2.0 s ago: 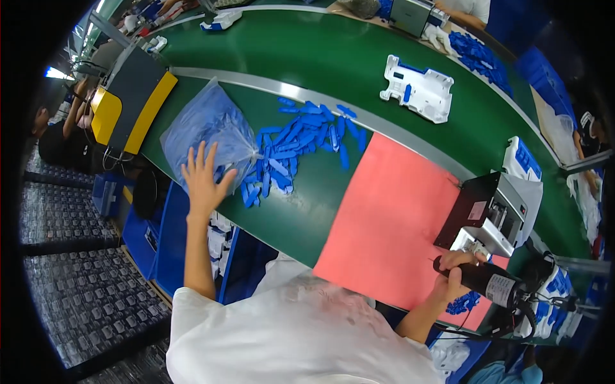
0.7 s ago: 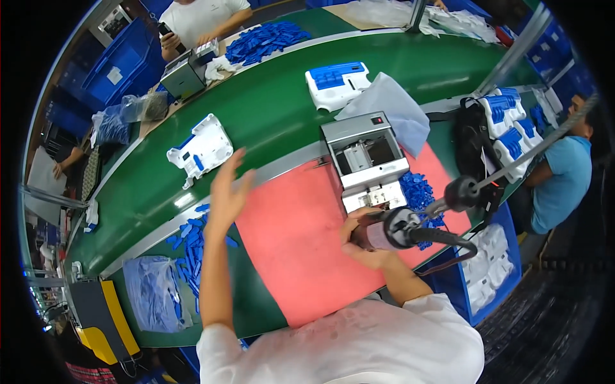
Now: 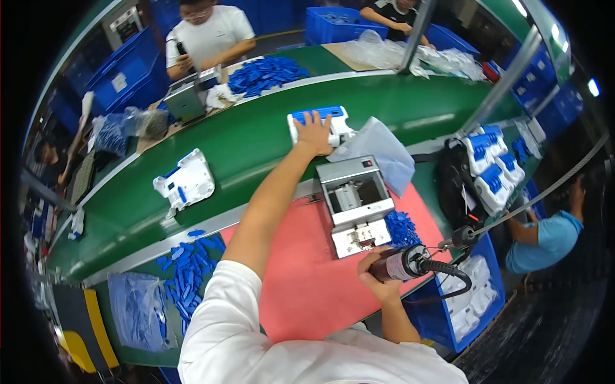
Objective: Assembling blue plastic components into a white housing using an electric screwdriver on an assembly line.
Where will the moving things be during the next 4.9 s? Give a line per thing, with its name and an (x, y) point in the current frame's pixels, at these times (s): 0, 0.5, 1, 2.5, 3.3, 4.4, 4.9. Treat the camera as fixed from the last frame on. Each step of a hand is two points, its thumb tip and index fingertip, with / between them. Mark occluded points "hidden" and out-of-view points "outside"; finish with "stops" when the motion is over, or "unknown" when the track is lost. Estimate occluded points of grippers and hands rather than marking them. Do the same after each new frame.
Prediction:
black electric screwdriver: (399, 264) (387, 294) (379, 256) (306, 278) (306, 278) (326, 268) (403, 256)
white housing with blue trim: (320, 126) (240, 144) (267, 288) (288, 287) (288, 287) (294, 281) (292, 264)
long blue plastic strip: hidden hidden hidden (207, 263) (249, 300) (288, 292) (286, 278)
left hand: (326, 148)/(326, 116) (242, 149)/(235, 130) (260, 293)/(258, 277) (217, 272)/(213, 264) (244, 296)/(240, 285) (285, 314)/(288, 298) (285, 299)/(285, 284)
right hand: (355, 277)/(373, 247) (354, 285)/(370, 259) (360, 256)/(375, 230) (294, 289)/(289, 286) (254, 298)/(246, 288) (326, 246)/(343, 224) (385, 222)/(410, 199)

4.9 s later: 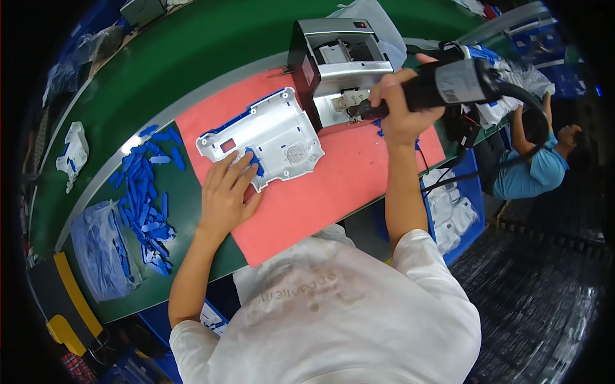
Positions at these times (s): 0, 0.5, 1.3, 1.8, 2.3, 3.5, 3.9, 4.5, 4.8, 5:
black electric screwdriver: (432, 88) (257, 116) (194, 130) (199, 128) (191, 140) (251, 148) (229, 155) (231, 152) (255, 150) (352, 154)
left hand: (254, 190)/(254, 169) (261, 185)/(259, 163) (264, 183)/(260, 164) (262, 183)/(260, 164) (264, 182)/(260, 164) (261, 183)/(258, 162) stops
right hand: (388, 77)/(419, 54) (278, 98)/(329, 43) (240, 111)/(252, 71) (238, 115)/(247, 65) (229, 132)/(234, 97) (274, 121)/(305, 69) (256, 130)/(275, 86) (259, 132)/(267, 105) (257, 136)/(268, 107) (365, 107)/(418, 79)

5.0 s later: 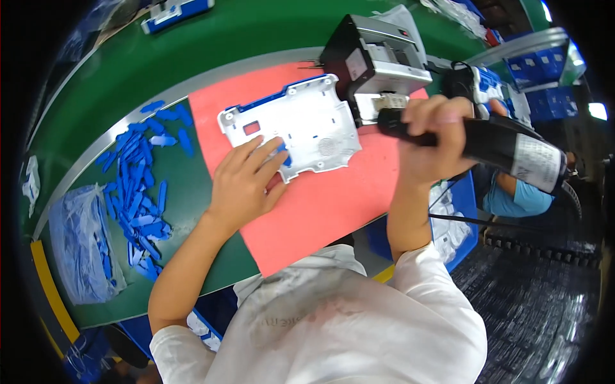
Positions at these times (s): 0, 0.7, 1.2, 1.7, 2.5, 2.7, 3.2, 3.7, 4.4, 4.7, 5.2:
black electric screwdriver: (476, 141) (472, 133) (363, 100) (361, 117) (482, 118) (471, 111) (521, 137) (509, 136) (405, 112) (376, 120) (374, 133)
left hand: (278, 181)/(281, 157) (283, 180)/(280, 142) (283, 179)/(280, 144) (284, 181)/(280, 146) (283, 182)/(282, 154) (283, 182)/(282, 154) (284, 182)/(281, 154) (279, 182)/(279, 153) (288, 180)/(289, 147) (287, 182)/(291, 159) (287, 181)/(291, 160)
right hand: (436, 107)/(478, 92) (435, 102)/(469, 79) (285, 111)/(313, 71) (289, 122)/(308, 95) (452, 88)/(481, 79) (435, 88)/(464, 75) (504, 94)/(497, 100) (495, 105)/(516, 98) (328, 111)/(375, 61) (304, 128)/(331, 83) (299, 141)/(327, 99)

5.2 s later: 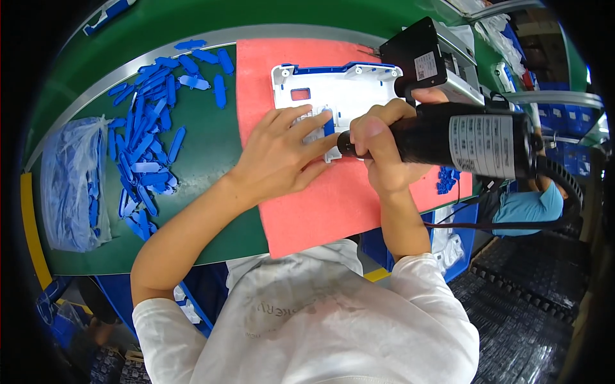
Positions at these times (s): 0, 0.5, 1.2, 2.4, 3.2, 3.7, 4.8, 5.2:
black electric screwdriver: (440, 139) (419, 164) (575, 224) (485, 137) (496, 123) (494, 123) (488, 95) (488, 95)
white housing with blue trim: (333, 110) (338, 111) (295, 37) outside stops
white housing with blue trim: hidden hidden hidden hidden (205, 285) (201, 290) (295, 221) (347, 167)
long blue plastic strip: (329, 126) (329, 126) (279, 45) hidden hidden hidden hidden (164, 8)
left hand: (320, 162)/(332, 140) (321, 162)/(323, 138) (235, 18)/(257, 32) (151, 289)/(148, 289) (188, 267)/(185, 271) (182, 270)/(180, 272) (202, 167)/(191, 158) (295, 105)/(289, 102)
right hand: (360, 123)/(403, 90) (351, 141)/(385, 124) (469, 147)/(496, 121) (429, 126)/(458, 120) (440, 112)/(466, 111) (436, 112)/(463, 112) (427, 161)/(433, 149) (431, 164)/(436, 153)

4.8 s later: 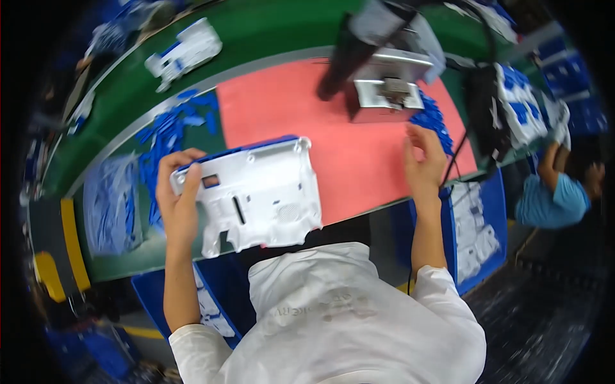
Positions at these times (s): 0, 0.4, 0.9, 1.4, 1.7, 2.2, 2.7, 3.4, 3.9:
white housing with blue trim: (252, 195) (309, 156) (303, 154) stops
long blue plastic strip: hidden hidden (186, 167) (214, 168) (221, 171) (253, 154) (301, 134) (294, 167) (294, 167)
small blue plastic button: hidden hidden (433, 151) (306, 158) (298, 163) (297, 160) (293, 161) hidden hidden
left hand: (197, 169)/(190, 165) (266, 119)/(264, 119) (233, 138)/(222, 120) (207, 177)/(206, 165) (218, 178)/(215, 167) (249, 167)/(249, 154) (279, 164)/(283, 143) (287, 192)/(285, 161) (289, 206)/(293, 176)
right hand: (406, 141)/(407, 127) (418, 145)/(421, 133) (432, 153)/(431, 143) (326, 163)/(316, 155) (309, 163)/(301, 160) (301, 155)/(289, 148) (305, 129)/(300, 111) (297, 163)/(296, 148) (302, 161)/(298, 147)

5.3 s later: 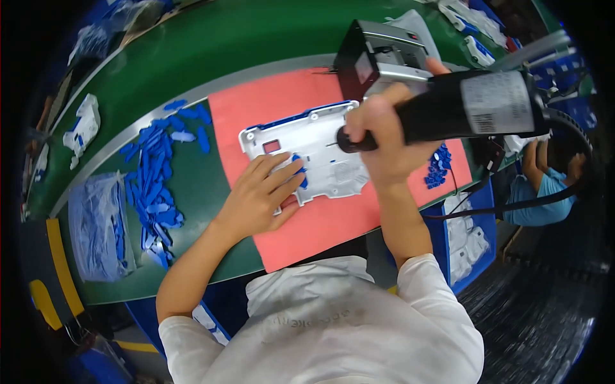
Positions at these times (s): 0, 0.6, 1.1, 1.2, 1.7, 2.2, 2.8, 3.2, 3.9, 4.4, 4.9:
black electric screwdriver: (444, 111) (367, 107) (363, 106) (361, 103) (353, 90) (486, 138) (480, 130) (385, 120) (379, 133) (395, 150) (480, 104)
right hand: (373, 97)/(430, 57) (299, 117)/(334, 71) (295, 116)/(322, 79) (295, 119)/(319, 77) (287, 120)/(306, 72) (444, 101)/(441, 106) (437, 106)/(479, 80) (312, 129)/(350, 77) (308, 143)/(333, 103) (336, 139)/(365, 108) (442, 86)/(476, 69)

